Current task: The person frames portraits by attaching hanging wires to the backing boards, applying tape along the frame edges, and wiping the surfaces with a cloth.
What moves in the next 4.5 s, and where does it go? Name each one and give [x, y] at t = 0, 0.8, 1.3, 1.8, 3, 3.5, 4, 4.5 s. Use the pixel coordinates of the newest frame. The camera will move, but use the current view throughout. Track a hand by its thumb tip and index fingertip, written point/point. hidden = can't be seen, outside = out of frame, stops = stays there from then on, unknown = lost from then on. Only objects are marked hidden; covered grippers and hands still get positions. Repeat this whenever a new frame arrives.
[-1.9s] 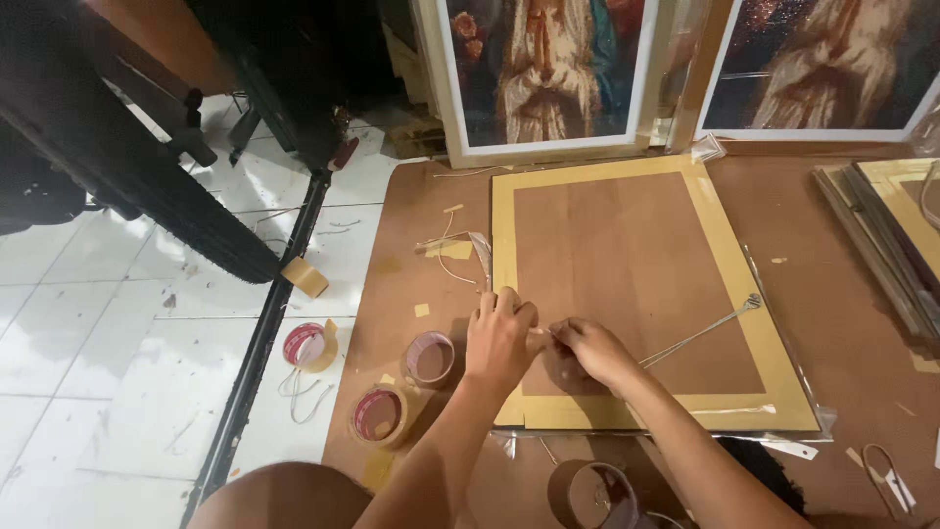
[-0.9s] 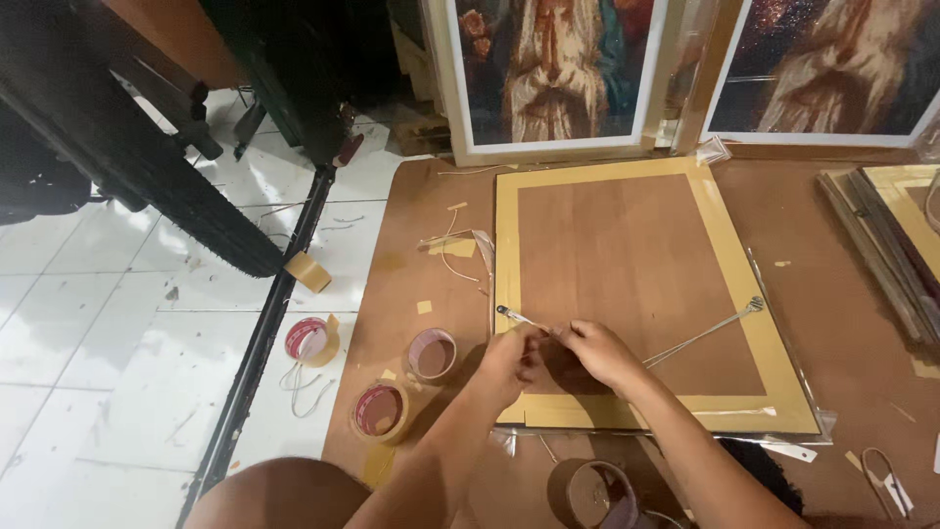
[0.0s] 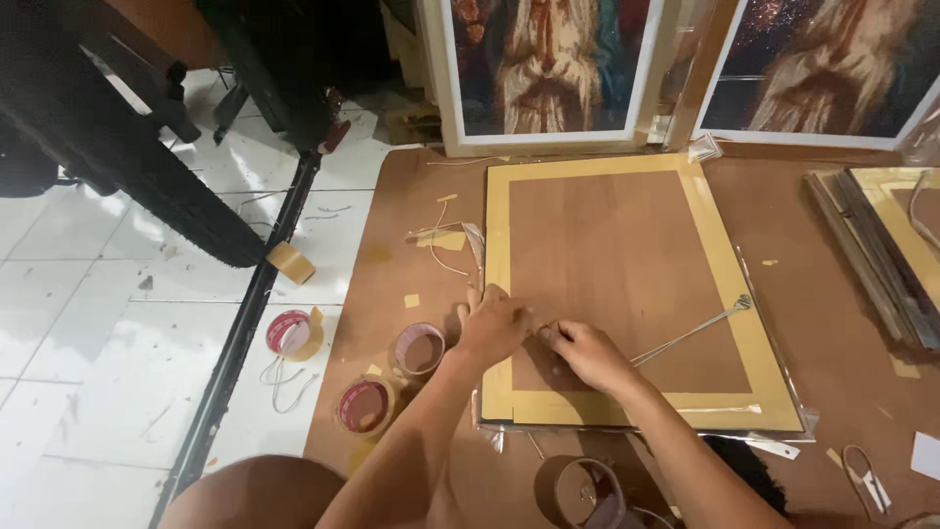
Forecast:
gold-framed portrait with yellow-taped backing: [626, 289] [626, 289] [626, 289] [626, 289] [631, 296] [660, 274] [801, 40] outside
white hanging cord: [639, 357] [639, 358] [639, 359] [637, 359] [606, 359] [604, 291] hidden hidden
left hand: [525, 314]/[522, 314] [524, 321]/[529, 316] [524, 318]/[530, 313] [533, 324]/[536, 326] [484, 410]/[466, 389] [492, 378]/[467, 336] [497, 358]/[484, 323] [623, 307]/[673, 315]
right hand: [540, 337]/[543, 352] [547, 324]/[548, 328] [549, 327]/[544, 340] [548, 328]/[544, 339] [599, 447]/[585, 383] [616, 386]/[609, 352] outside unknown

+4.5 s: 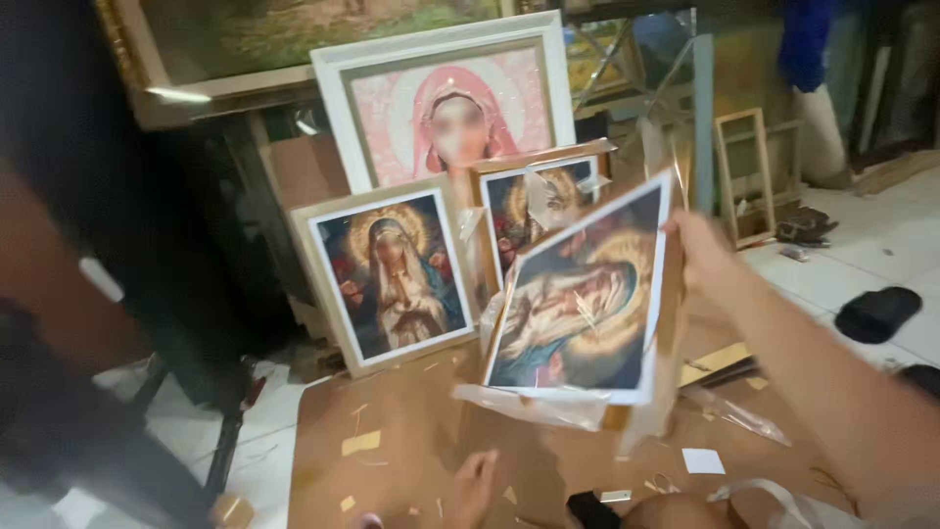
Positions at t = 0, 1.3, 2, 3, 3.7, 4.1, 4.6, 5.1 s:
gold-framed portrait with yellow-taped backing: [585, 306] [549, 249] [537, 243] stops
left hand: [459, 425]/[489, 421] [462, 259]/[483, 283] [434, 524]/[426, 497] outside/[355, 514] outside/[386, 501] outside/[439, 483] outside outside
right hand: [663, 228]/[661, 230] [634, 188]/[624, 213] unknown

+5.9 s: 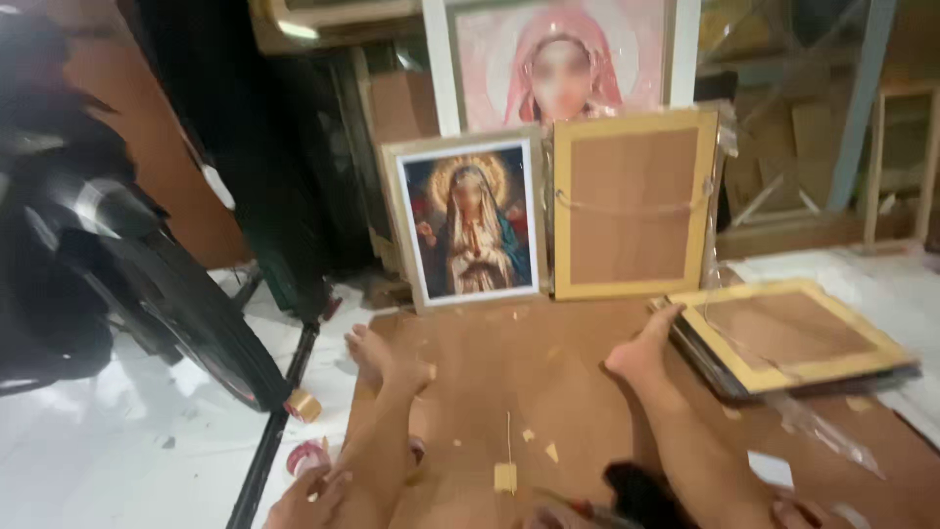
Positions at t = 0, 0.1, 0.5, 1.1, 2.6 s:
left hand: [389, 326]/[342, 327] [419, 356]/[355, 332] [409, 486]/[348, 465] outside unknown
right hand: [670, 302]/[640, 311] [674, 296]/[648, 306] [678, 311]/[664, 321] outside/[770, 523] [653, 402]/[646, 367]

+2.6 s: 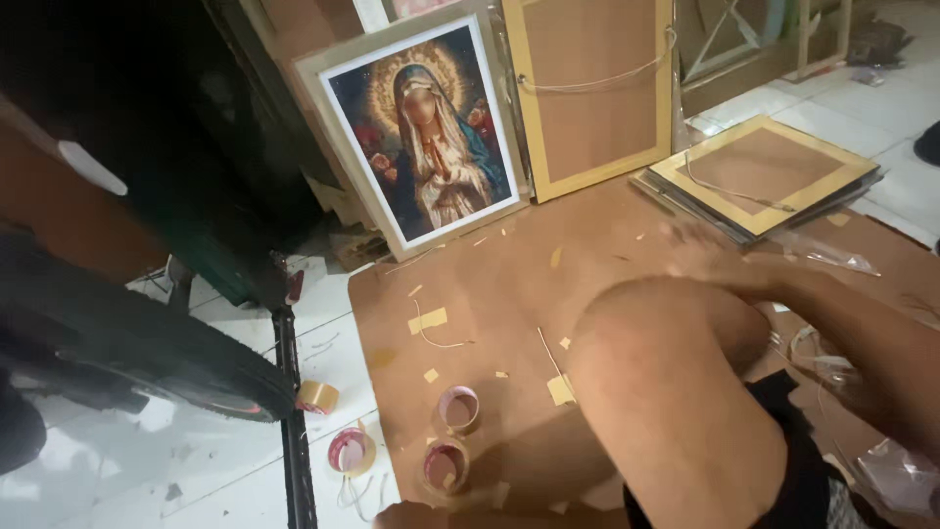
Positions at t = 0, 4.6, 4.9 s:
right hand: [684, 274]/[668, 243] [259, 241]/[137, 237] [461, 58]/[453, 61]

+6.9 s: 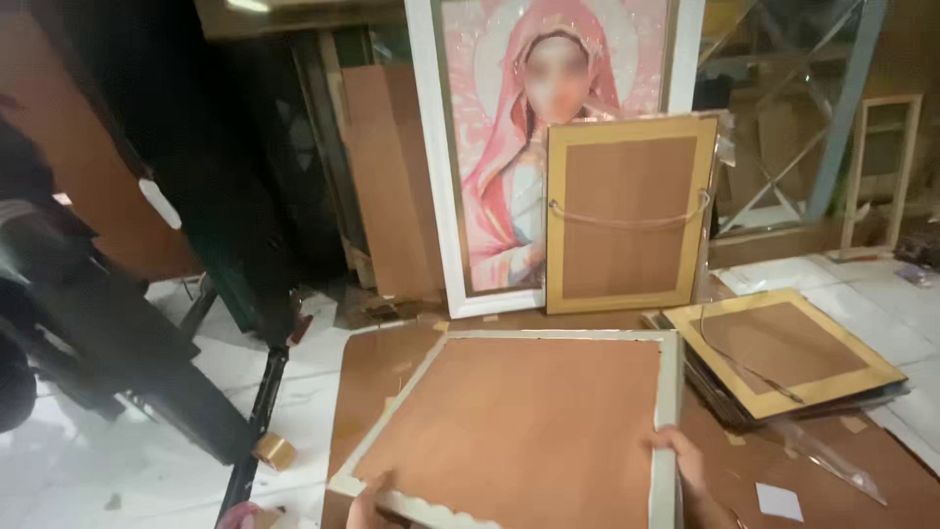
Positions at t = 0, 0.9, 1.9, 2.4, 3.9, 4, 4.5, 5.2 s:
beige-framed Virgin Mary portrait: [526, 426] [504, 410] stops
tan tape roll with red core: hidden outside outside outside [512, 502] [508, 502] [485, 509] [348, 525]
left hand: [375, 460]/[403, 451] [425, 498]/[428, 510] outside outside [504, 518]/[505, 510] [511, 528]/[504, 524] outside [405, 528]/[384, 507]
right hand: [650, 435]/[648, 438] [592, 384]/[606, 393] outside outside [523, 477]/[516, 468] [523, 494]/[518, 474] [501, 511]/[506, 503] [630, 425]/[635, 423]

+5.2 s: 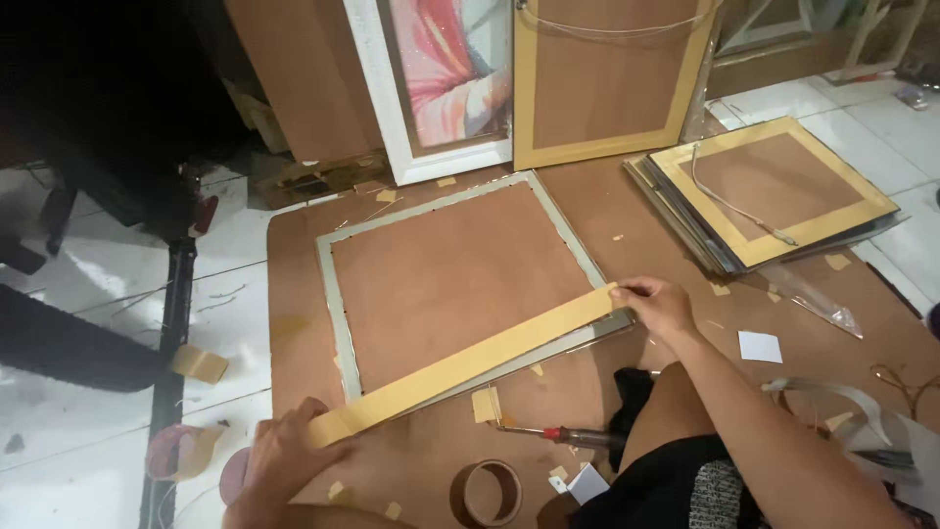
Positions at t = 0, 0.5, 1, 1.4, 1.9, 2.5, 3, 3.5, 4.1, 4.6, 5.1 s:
tan tape roll with red core: [291, 441] [320, 416] [324, 414] [324, 413] [323, 415] stops
black cloth: [632, 397] [632, 397] [632, 397] [632, 397] [632, 397] [632, 397] [632, 397] [632, 397] [628, 404] [507, 352] [574, 323]
left hand: [358, 438]/[330, 417] [363, 411]/[344, 395] [358, 413]/[348, 398] [362, 412]/[350, 399] [360, 415]/[348, 398] [359, 417]/[349, 397] [361, 419]/[354, 396] [365, 417]/[353, 397] [362, 417]/[350, 400] stops
right hand: [610, 294]/[615, 289] [620, 303]/[622, 310] [616, 307]/[620, 310] [617, 308]/[621, 310] [623, 320]/[629, 302] [620, 303]/[627, 307] [620, 300]/[627, 303] [620, 302]/[627, 305] [631, 404]/[633, 371] [505, 363]/[509, 356] [568, 361]/[569, 333]

